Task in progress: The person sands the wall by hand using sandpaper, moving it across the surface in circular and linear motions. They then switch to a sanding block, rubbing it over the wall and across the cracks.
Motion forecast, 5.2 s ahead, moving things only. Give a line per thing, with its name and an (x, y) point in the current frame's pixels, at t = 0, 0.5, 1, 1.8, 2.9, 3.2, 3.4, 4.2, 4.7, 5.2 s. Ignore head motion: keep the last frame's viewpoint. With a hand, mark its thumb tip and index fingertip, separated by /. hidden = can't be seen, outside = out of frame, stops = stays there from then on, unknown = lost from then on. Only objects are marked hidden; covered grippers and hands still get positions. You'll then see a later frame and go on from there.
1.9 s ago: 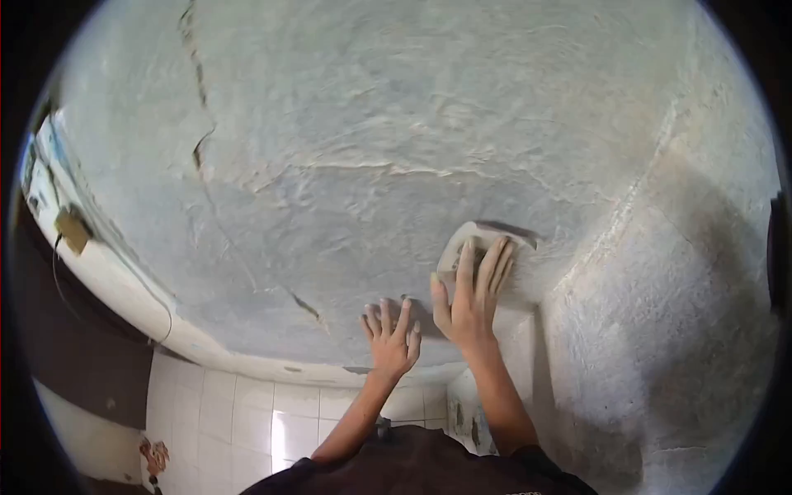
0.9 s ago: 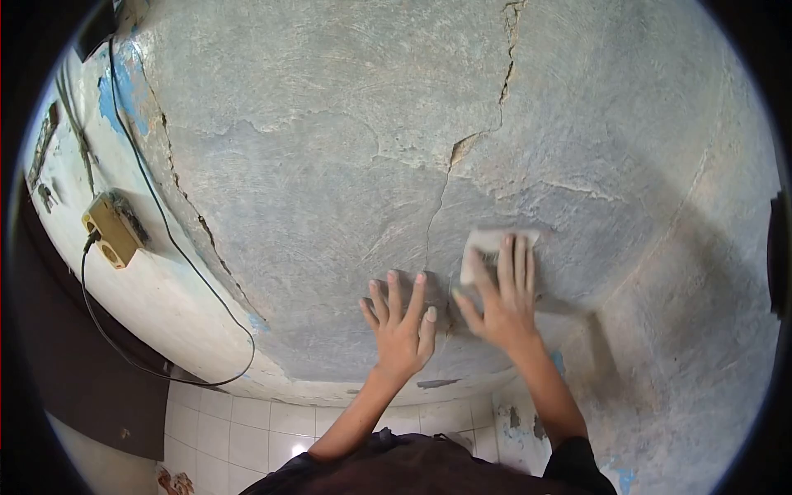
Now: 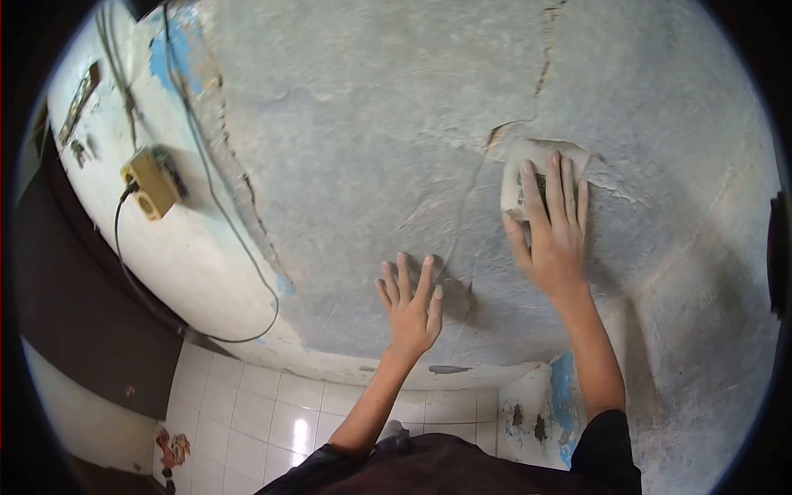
folded sandpaper sheet: (542, 179) (408, 217) (315, 150) (342, 280) (333, 353) (325, 358) (336, 360) (322, 353) (339, 354) (350, 355)
left hand: (435, 293)/(426, 260) (350, 282)/(339, 248) (296, 291)/(291, 259) (305, 329)/(307, 300) (281, 347)/(298, 328) (281, 347)/(300, 330) (281, 345)/(300, 332) (299, 348)/(319, 339) (337, 351)/(353, 334) (341, 350)/(357, 333)
right hand: (508, 218)/(521, 170) (394, 250)/(390, 205) (294, 197)/(297, 151) (325, 296)/(325, 275) (313, 335)/(331, 341) (312, 343)/(328, 351) (322, 345)/(340, 354) (305, 342)/(325, 349) (322, 343)/(345, 350) (336, 344)/(356, 346)

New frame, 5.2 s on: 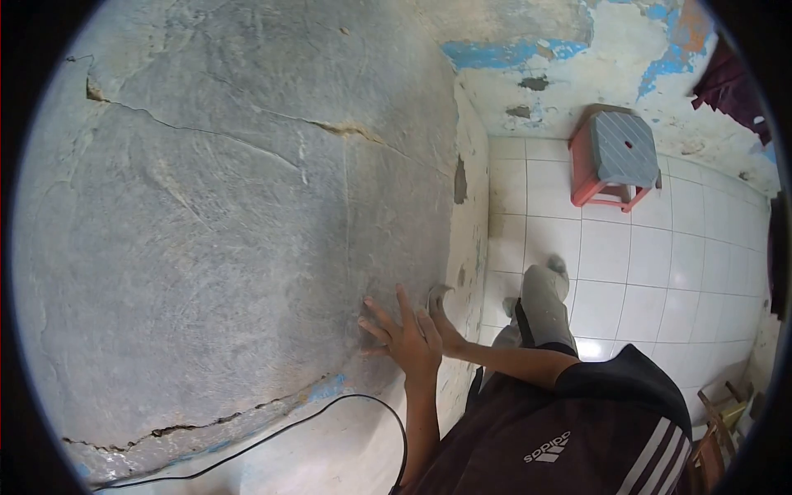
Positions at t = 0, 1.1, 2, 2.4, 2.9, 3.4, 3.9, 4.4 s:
folded sandpaper sheet: (438, 299) (433, 127) (411, 57) outside outside outside (212, 2) (213, 168)
left hand: (422, 312)/(399, 291) (389, 137)/(337, 131) (404, 65)/(349, 61) (389, 31)/(343, 26) (395, 25)/(352, 33) (384, 47)/(343, 51) (322, 141)/(276, 144) (328, 266)/(290, 278)
right hand: (424, 317)/(426, 292) (420, 159)/(413, 133) (407, 75)/(406, 59) outside outside outside (234, 50)/(199, 23) (273, 229)/(204, 208)

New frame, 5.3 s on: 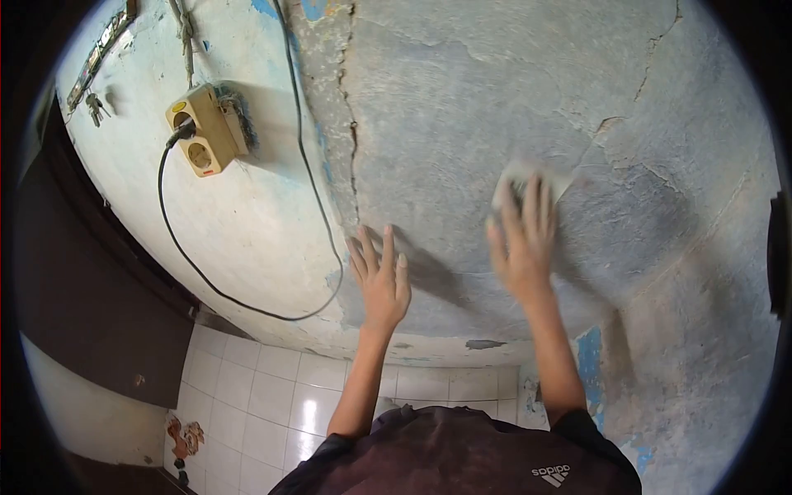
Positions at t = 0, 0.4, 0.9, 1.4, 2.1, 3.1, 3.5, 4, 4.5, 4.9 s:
folded sandpaper sheet: (530, 192) (465, 174) (456, 231) (409, 284) (341, 327) (362, 328) (377, 328) (399, 327) (451, 328) (478, 327)
left hand: (403, 259)/(391, 229) (379, 282)/(377, 252) (362, 298)/(358, 267) (332, 309)/(341, 282) (316, 319)/(336, 299) (361, 322)/(377, 302) (373, 327)/(389, 306) (406, 325)/(422, 301) (475, 312)/(489, 285) (517, 313)/(532, 282)
right hand: (489, 227)/(503, 187) (419, 207)/(436, 172) (414, 250)/(435, 223) (371, 286)/(393, 276) (326, 316)/(343, 321) (342, 320)/(359, 316) (361, 310)/(385, 320) (385, 318)/(405, 319) (436, 323)/(457, 321) (473, 321)/(483, 317)

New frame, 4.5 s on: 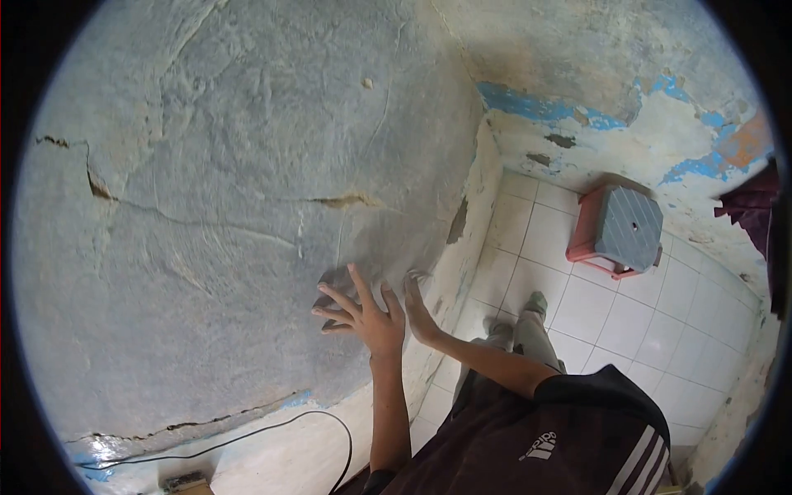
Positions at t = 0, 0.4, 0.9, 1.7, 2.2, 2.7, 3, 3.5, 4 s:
folded sandpaper sheet: (416, 280) (418, 259) (426, 198) outside outside outside outside (215, 61) (189, 149)
left hand: (384, 285)/(351, 266) (396, 237)/(356, 212) (411, 198)/(363, 172) (403, 100)/(361, 97) (408, 90)/(367, 88) (408, 93)/(367, 95) (371, 130)/(327, 140) (331, 246)/(289, 252) unknown
right hand: (405, 297)/(410, 271) (408, 267)/(409, 246) (404, 223)/(410, 197) (376, 30)/(367, 1) (346, 3)/outside (333, 19)/outside (323, 32)/(293, 4) (237, 130)/(203, 87) (219, 227)/(187, 173)

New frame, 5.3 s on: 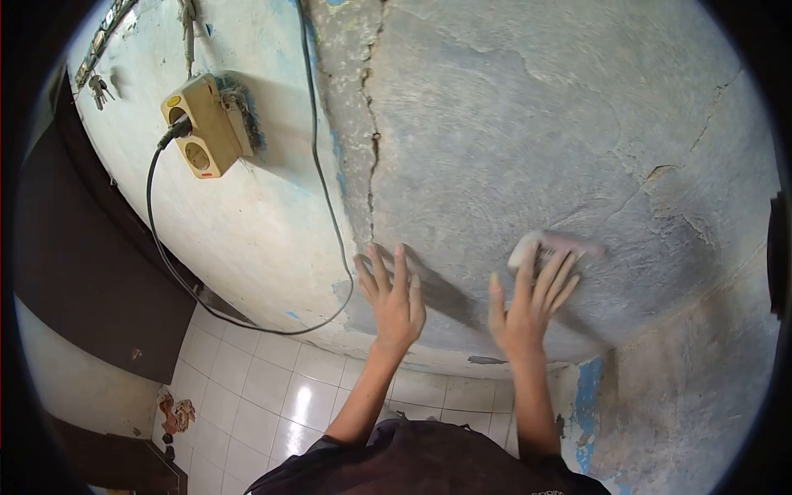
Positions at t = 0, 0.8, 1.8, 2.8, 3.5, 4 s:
folded sandpaper sheet: (546, 254) (439, 283) (376, 334) (375, 335) (363, 335) (381, 338)
left hand: (413, 281)/(401, 250) (368, 317)/(366, 278) (339, 334)/(366, 322) (343, 329)/(368, 320) (373, 341)/(392, 326) (392, 344)/(412, 330)
right hand: (495, 281)/(536, 245) (399, 292)/(429, 273) (362, 327)/(384, 328) (358, 324)/(377, 329) (350, 323)/(370, 325) (361, 321)/(383, 327)

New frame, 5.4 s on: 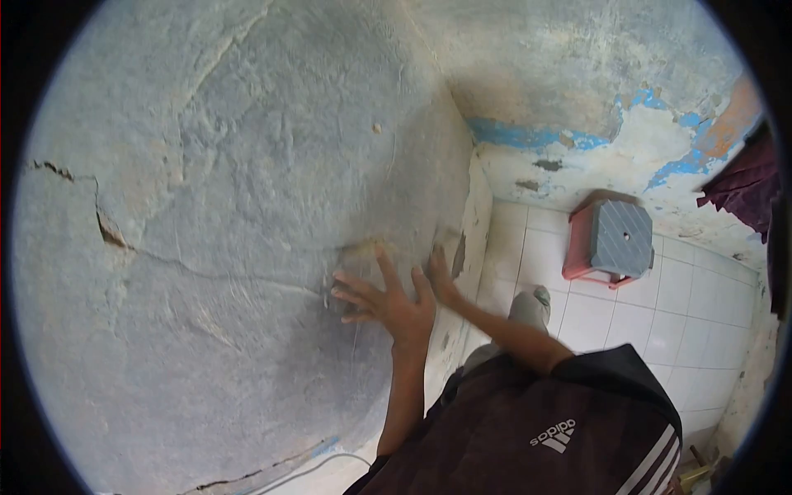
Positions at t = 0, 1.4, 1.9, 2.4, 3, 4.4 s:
folded sandpaper sheet: (445, 251) (385, 30) outside outside (320, 60) (218, 399)
left hand: (416, 271)/(377, 248) (428, 144)/(380, 137) (428, 141)/(381, 144) (416, 138)/(377, 152) (361, 183)/(321, 186) (343, 383)/(310, 388)
right hand: (425, 266)/(432, 244) (382, 61)/(368, 38) (355, 32)/(336, 8) (326, 22)/outside (336, 94)/(298, 69) (287, 423)/(251, 432)

